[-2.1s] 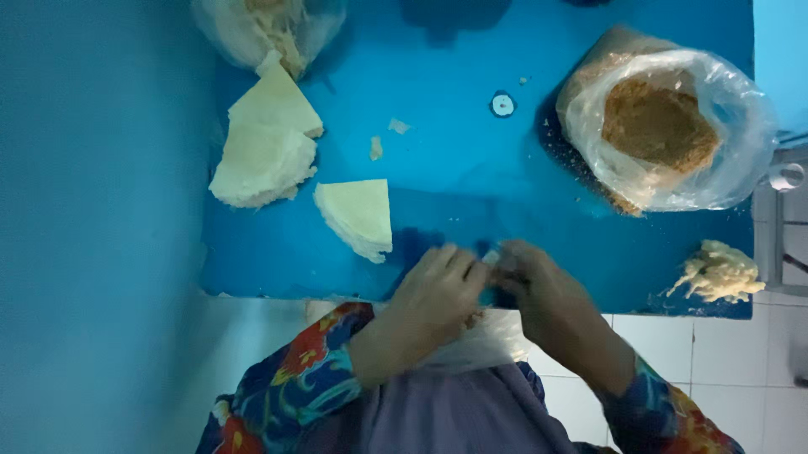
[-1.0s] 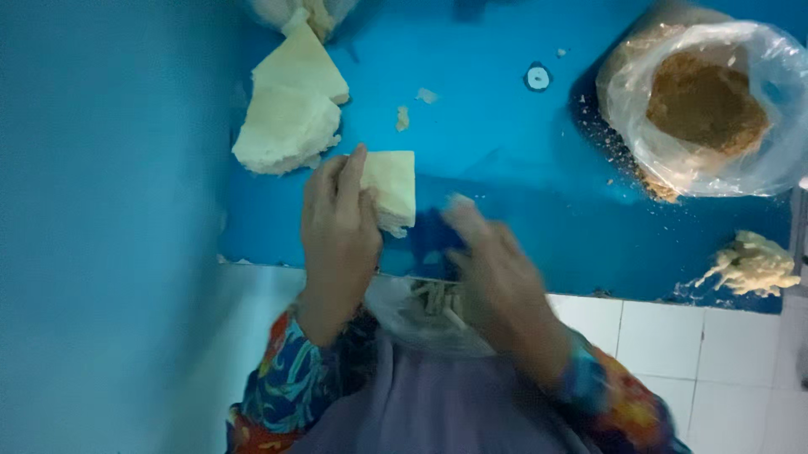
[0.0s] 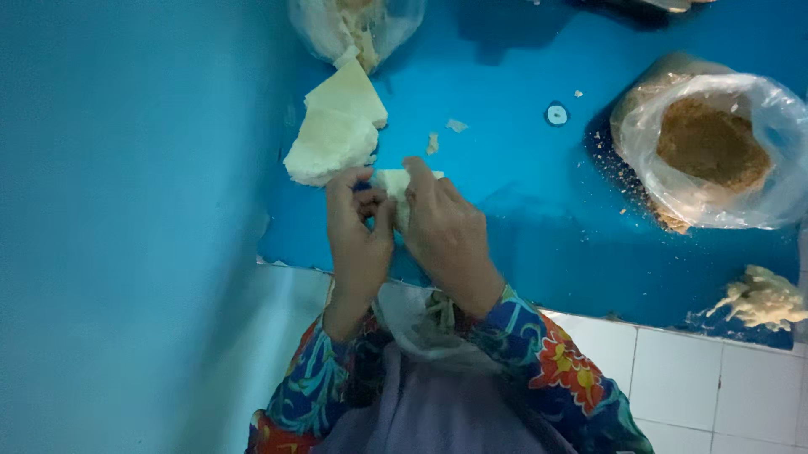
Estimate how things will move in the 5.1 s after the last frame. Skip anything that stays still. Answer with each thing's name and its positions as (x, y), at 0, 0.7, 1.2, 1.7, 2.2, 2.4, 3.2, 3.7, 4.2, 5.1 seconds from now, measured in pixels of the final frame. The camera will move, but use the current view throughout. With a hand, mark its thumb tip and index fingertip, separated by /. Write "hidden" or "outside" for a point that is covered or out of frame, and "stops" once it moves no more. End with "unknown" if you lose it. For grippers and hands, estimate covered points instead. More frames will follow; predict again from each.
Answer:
thin pastry wrapper: hidden (525, 249) (534, 258) (532, 265) (530, 265) (526, 266) stops
wedge-shaped stack of pastry wrappers: (396, 192) (414, 204) stops
left hand: (390, 199)/(370, 173) (447, 233)/(454, 218) (491, 267)/(498, 262) (490, 302)/(505, 287) (498, 309)/(513, 290) (500, 310)/(513, 289) (495, 310)/(511, 290) (504, 328)/(521, 295) (487, 276)/(479, 271) (498, 280)/(489, 276)
right hand: (407, 199)/(413, 160) (539, 259)/(535, 219) (564, 278)/(569, 244) (750, 397)/(757, 345) (580, 282)/(556, 254) (549, 274)/(524, 235) (549, 285)/(526, 255) (676, 154)/(679, 138) (675, 148)/(712, 118) (557, 281)/(559, 260)

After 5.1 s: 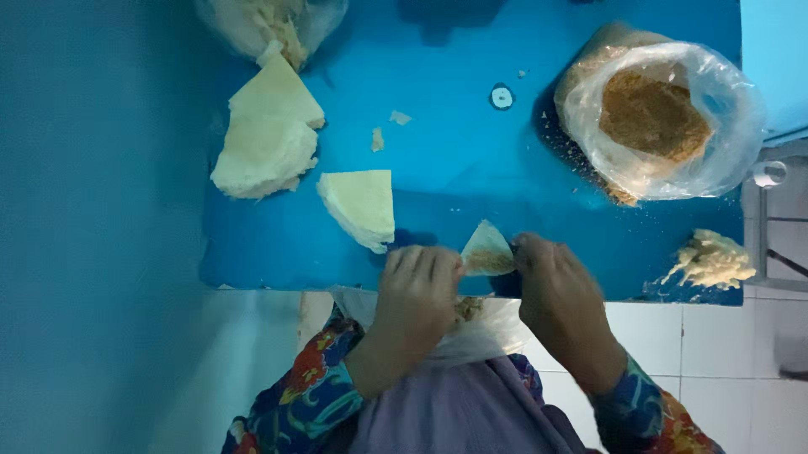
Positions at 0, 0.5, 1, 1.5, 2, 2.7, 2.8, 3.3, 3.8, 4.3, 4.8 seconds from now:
thin pastry wrapper: (486, 251) (486, 247) (485, 236) (487, 235) (483, 235) (474, 251) (472, 291) hidden hidden hidden hidden
wedge-shaped stack of pastry wrappers: (361, 204) (361, 204) (361, 204) (361, 204) (361, 204) (369, 203) (371, 203) (438, 219) (458, 241) (386, 221) (351, 213)
thin stack of pastry wrappers: hidden hidden hidden hidden hidden hidden hidden hidden hidden (531, 213) (478, 237)
left hand: (461, 269)/(452, 267) (464, 292)/(475, 263) (464, 266)/(476, 248) (462, 265)/(470, 248) (460, 268)/(471, 240) (371, 201)/(340, 158) (367, 205)/(341, 170) (441, 226)/(434, 192) (449, 224)/(448, 214) (380, 205)/(359, 182) (462, 232)/(469, 224)
right hand: (521, 262)/(521, 241) (513, 271)/(509, 241) (500, 256)/(487, 210) (502, 254)/(493, 226) (499, 260)/(496, 221) (500, 255)/(480, 210) (507, 279)/(476, 233) (456, 230)/(479, 174) (475, 234)/(503, 187) (551, 207)/(567, 169) (504, 236)/(529, 179)

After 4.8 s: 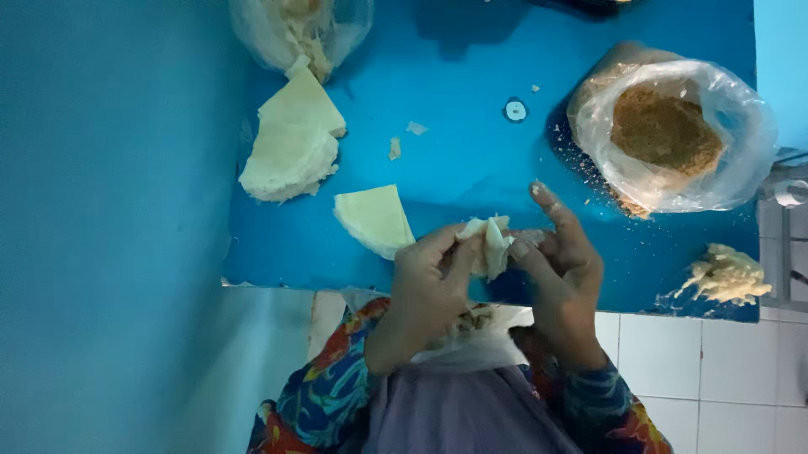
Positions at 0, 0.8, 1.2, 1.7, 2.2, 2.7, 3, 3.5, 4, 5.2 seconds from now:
thin stack of pastry wrappers: (490, 245) (431, 230) (397, 221) stops
thin pastry wrapper: hidden (549, 236) (507, 251) (501, 255) (503, 245) (492, 241) (503, 245) (498, 259) (511, 260) (513, 259)
left hand: (475, 239)/(481, 231) (416, 220)/(411, 206) (484, 281)/(493, 268) (462, 288)/(468, 282) (466, 296)/(469, 289) (469, 291)/(471, 281) (478, 276)/(465, 255) (493, 261)/(500, 257) (493, 257)/(479, 257) (488, 300)/(494, 277)
right hand: (516, 244)/(541, 189) (584, 222)/(589, 188) (563, 280)/(575, 245) (723, 337)/(697, 312) (493, 273)/(489, 257) (489, 268)/(495, 245) (517, 249)/(543, 221) (519, 258)/(553, 237) (540, 253)/(569, 237) (539, 262)/(513, 233)

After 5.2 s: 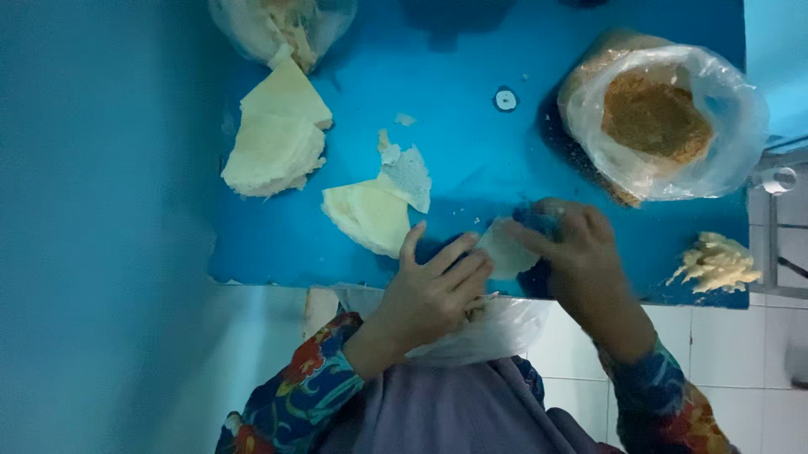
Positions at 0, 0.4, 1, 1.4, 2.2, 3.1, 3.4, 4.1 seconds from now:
left hand: (481, 292)/(486, 269) (474, 287)/(484, 267) (472, 281)/(477, 274) (476, 273)/(462, 263) (477, 267)/(470, 263) (484, 280)/(494, 256) (483, 277)/(491, 240) (479, 251)/(487, 232)
right hand: (531, 252)/(504, 224) (526, 245)/(521, 230) (610, 117)/(612, 98) (631, 110)/(659, 88) (536, 267)/(542, 230) (518, 290)/(506, 234) (509, 249)/(512, 192) (507, 257)/(509, 203)

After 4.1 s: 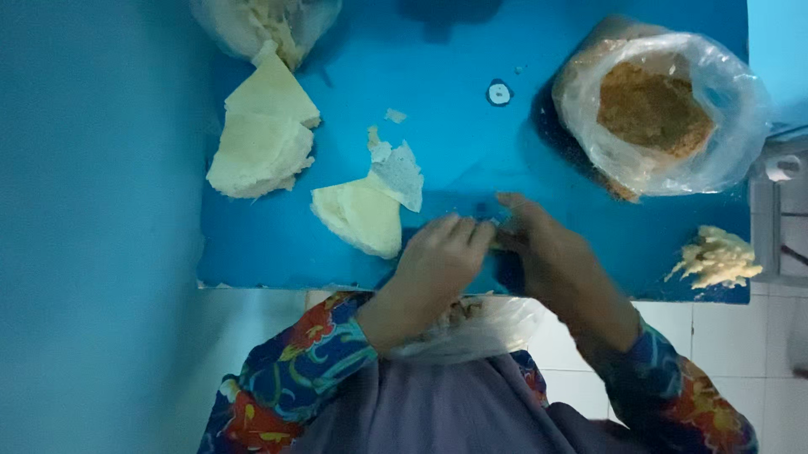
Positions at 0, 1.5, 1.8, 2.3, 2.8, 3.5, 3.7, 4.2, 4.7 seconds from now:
thin pastry wrapper: (399, 174) (461, 232) (420, 219) (362, 136) stops
thin pastry wrapper: hidden (473, 238) (497, 223) (500, 235) (498, 241) (498, 239) (501, 240) (496, 243) (494, 243)
left hand: (475, 247)/(483, 227) (480, 234)/(478, 196) (434, 219)/(434, 191) (485, 291)/(495, 264) (475, 292)/(481, 257) (482, 295)/(486, 256) (478, 294)/(484, 257) (472, 279)/(473, 251) (466, 272)/(457, 250)
right hand: (504, 253)/(506, 197) (490, 218)/(517, 146) (506, 217)/(530, 154) (670, 303)/(675, 260) (694, 327)/(676, 280) (520, 246)/(495, 211) (540, 234)/(514, 201) (633, 185)/(614, 174) (618, 122)/(633, 81)

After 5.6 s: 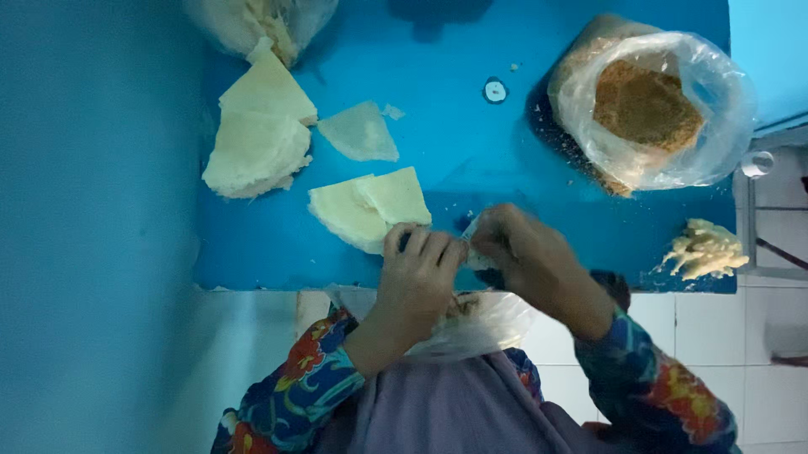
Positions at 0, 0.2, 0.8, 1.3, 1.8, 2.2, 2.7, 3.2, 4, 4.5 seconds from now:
thin pastry wrapper: (477, 245) (487, 235) (492, 239) (489, 235) (483, 224) (487, 224) (485, 220) (492, 220) (491, 222) (488, 207)
left hand: (448, 270)/(460, 252) (449, 264)/(459, 252) (454, 271)/(471, 245) (466, 270)/(477, 247) (470, 255)/(477, 230) (474, 254)/(480, 241) (469, 247)/(471, 237) (470, 229)/(471, 217) (472, 272)/(473, 227) (344, 120)/(346, 91)
right hand: (482, 248)/(489, 231) (507, 258)/(490, 237) (527, 249)/(525, 219) (504, 276)/(505, 234) (491, 239)/(484, 194) (502, 254)/(493, 226) (497, 253)/(495, 221) (499, 241)/(499, 192) (519, 260)/(504, 223) (501, 215)/(502, 161)

